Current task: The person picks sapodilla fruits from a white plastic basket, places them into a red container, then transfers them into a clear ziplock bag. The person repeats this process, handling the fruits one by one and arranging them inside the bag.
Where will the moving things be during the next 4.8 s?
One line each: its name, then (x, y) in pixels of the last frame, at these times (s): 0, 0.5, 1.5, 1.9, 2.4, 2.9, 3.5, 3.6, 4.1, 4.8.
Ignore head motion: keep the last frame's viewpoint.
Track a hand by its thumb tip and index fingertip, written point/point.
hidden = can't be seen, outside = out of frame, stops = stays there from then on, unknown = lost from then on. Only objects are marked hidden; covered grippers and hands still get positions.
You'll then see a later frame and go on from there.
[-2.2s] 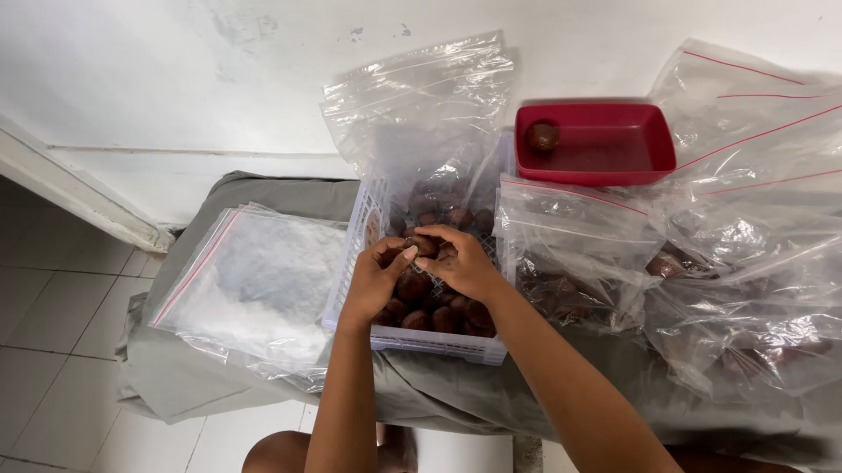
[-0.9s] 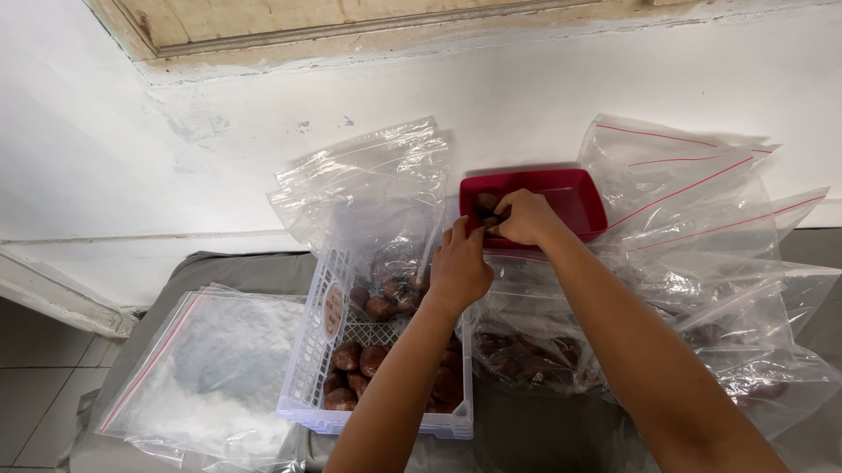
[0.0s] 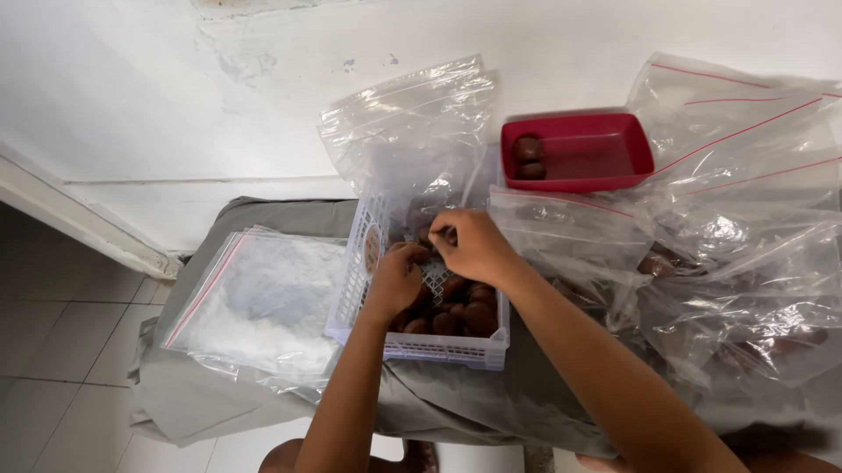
brown fruit: hidden hidden (432, 257) (429, 259) (428, 255) (427, 259) (426, 255) (427, 253) (494, 189) (569, 140)
left hand: (415, 265)/(429, 252) (406, 282)/(418, 277) (434, 266)/(436, 264) (417, 255)/(431, 257) (428, 263)/(427, 253) (414, 254)/(423, 246) (417, 257)/(422, 247) (424, 256)/(426, 244) (482, 209)/(476, 190) (563, 169)/(557, 149)
right hand: (437, 238)/(431, 234) (425, 322)/(423, 306) (448, 246)/(437, 236) (427, 276)/(429, 241) (431, 266)/(433, 241) (436, 257)/(436, 242) (430, 267)/(434, 239) (429, 268)/(435, 241) (494, 209)/(506, 179) (571, 149)/(582, 138)

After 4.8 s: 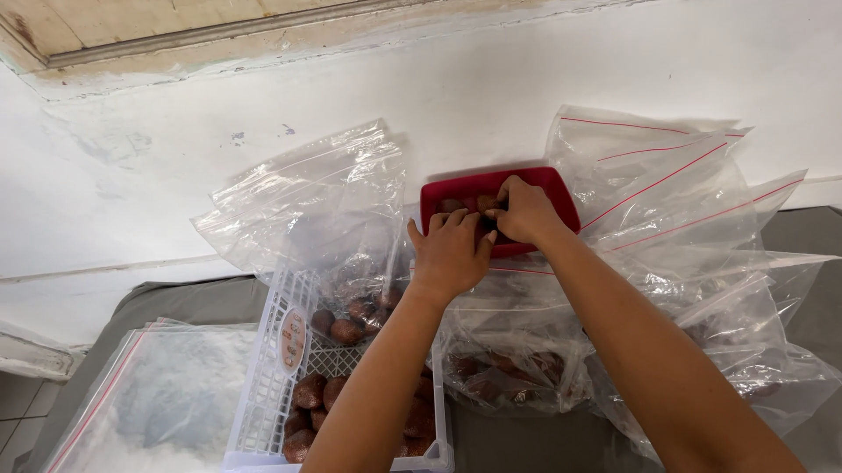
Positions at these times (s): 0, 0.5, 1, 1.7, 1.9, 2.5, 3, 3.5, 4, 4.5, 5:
brown fruit: hidden hidden hidden (335, 384) (328, 374) (326, 357) (327, 358) (327, 354) (326, 355) (326, 343) (472, 215)
left hand: (484, 240)/(476, 216) (392, 273)/(395, 264) (324, 378)/(331, 368) (341, 399)/(324, 385) (327, 377)/(324, 360) (316, 369)/(319, 351) (315, 368)/(319, 353) (325, 371)/(324, 356) (324, 370)/(323, 357) (310, 363)/(313, 349) (475, 271)/(449, 230)
right hand: (493, 212)/(502, 199) (454, 205)/(453, 196) (337, 403)/(337, 371) (350, 402)/(346, 374) (339, 385)/(334, 347) (326, 376)/(328, 343) (331, 359)/(332, 345) (329, 362)/(332, 341) (323, 369)/(328, 343) (328, 359)/(339, 319) (474, 233)/(491, 200)

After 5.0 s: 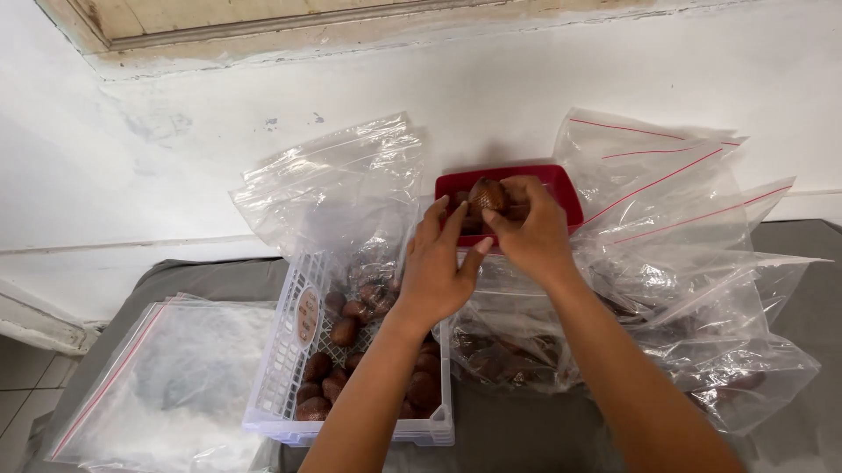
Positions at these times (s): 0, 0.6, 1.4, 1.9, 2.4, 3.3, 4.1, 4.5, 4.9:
brown fruit: (485, 197) (499, 218) stops
brown fruit: hidden hidden hidden hidden hidden (344, 315) (350, 307) (355, 306) (426, 239)
left hand: (487, 245)/(464, 208) (501, 261)/(486, 224) (352, 314)/(352, 309) (366, 370)/(361, 356) (364, 348)/(362, 342) (342, 320)/(351, 309) (352, 319)/(352, 314) (344, 317)/(350, 307) (409, 260)/(420, 231)
right hand: (486, 214)/(503, 185) (503, 217)/(507, 206) (364, 307)/(356, 301) (400, 364)/(394, 340) (384, 364)/(384, 329) (355, 317)/(354, 300) (358, 310)/(359, 298) (355, 309)/(356, 292) (435, 243)/(430, 223)

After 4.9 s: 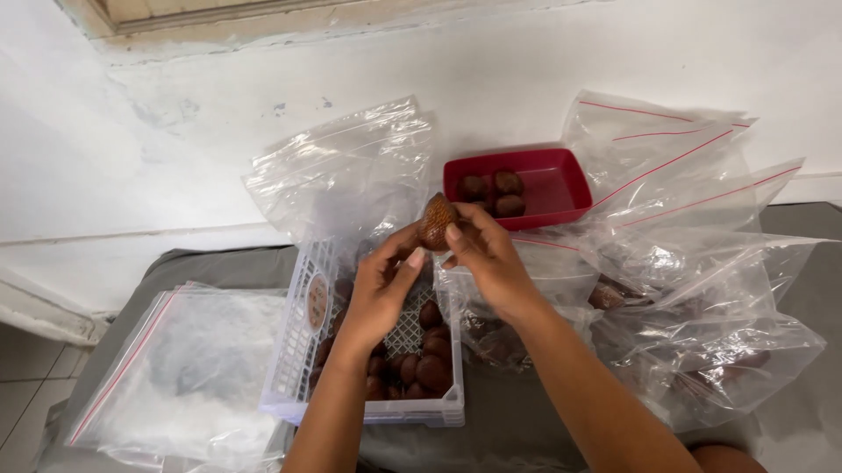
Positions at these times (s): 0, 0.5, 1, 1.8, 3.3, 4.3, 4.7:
brown fruit: (438, 222) (547, 164) (534, 178) stops
brown fruit: hidden hidden hidden hidden (368, 309) (361, 292) (347, 297)
left hand: (423, 242)/(432, 214) (527, 195)/(523, 182) (521, 199)/(521, 190) (370, 331)/(371, 323) (362, 292)/(372, 299) (352, 286)/(360, 275) (332, 287)/(354, 283)
right hand: (447, 226)/(441, 207) (551, 168)/(559, 156) (549, 176)/(546, 164) (375, 317)/(369, 313) (376, 293)/(383, 297) (365, 295)/(370, 285) (356, 314)/(360, 275)

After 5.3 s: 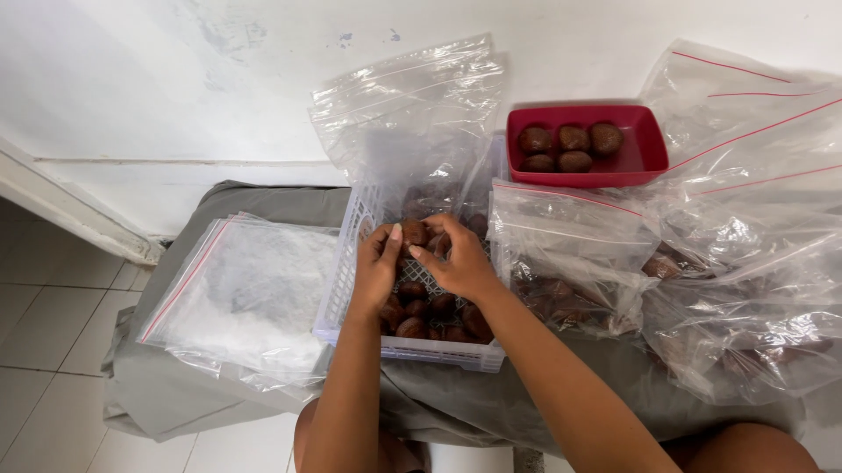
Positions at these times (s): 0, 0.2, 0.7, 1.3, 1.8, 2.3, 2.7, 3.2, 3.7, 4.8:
brown fruit: (413, 235) (417, 233) (494, 187) (603, 161) stops
clear ziplock bag: (241, 302) (241, 302) (241, 302) (241, 302) (241, 302) (241, 302) (241, 302) (262, 294) (268, 314) (479, 386)
left hand: (395, 221)/(412, 234) (397, 225)/(413, 230) (460, 206)/(464, 188) (583, 203)/(581, 169) (574, 207)/(579, 168) (451, 234)/(465, 209) (289, 294)/(292, 275) (306, 328)/(300, 332) (214, 284)/(221, 289) (358, 354)/(363, 376)
right hand: (413, 248)/(420, 225) (415, 243)/(422, 221) (494, 200)/(511, 173) (611, 162)/(627, 156) (610, 156)/(619, 151) (489, 215)/(490, 209) (300, 281)/(296, 272) (329, 322)/(317, 313) (271, 278)/(268, 275) (568, 452)/(602, 326)

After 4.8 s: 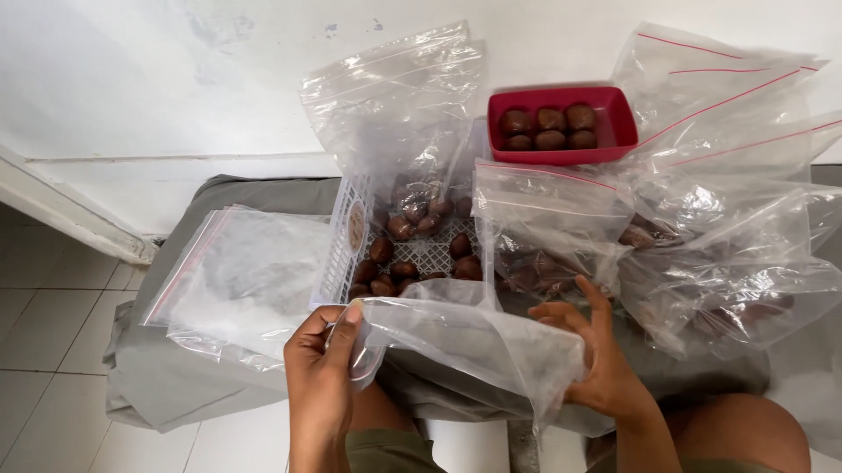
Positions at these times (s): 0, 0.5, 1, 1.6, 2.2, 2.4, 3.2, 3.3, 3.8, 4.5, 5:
clear ziplock bag: (467, 342) (537, 293) (562, 333) (484, 334) (529, 328) (531, 302) (518, 361) (521, 365) (564, 386) (553, 354) (533, 369)
left hand: (353, 310)/(358, 330) (408, 355)/(386, 306) (463, 320)/(467, 311) (360, 342)/(373, 372) (476, 336)/(483, 351) (521, 329)/(496, 350) (464, 349)/(454, 356) (454, 350)/(437, 365) (573, 392)/(553, 377) (451, 349)/(456, 341) (410, 345)/(434, 349)
right hand: (549, 394)/(578, 282) (591, 311)/(586, 305) (621, 313)/(600, 311) (606, 316)/(599, 326) (515, 366)/(534, 322) (502, 383)/(519, 338) (577, 322)/(566, 325) (597, 318)/(591, 325) (591, 331)/(584, 320) (676, 316)/(661, 342) (657, 324)/(636, 332)

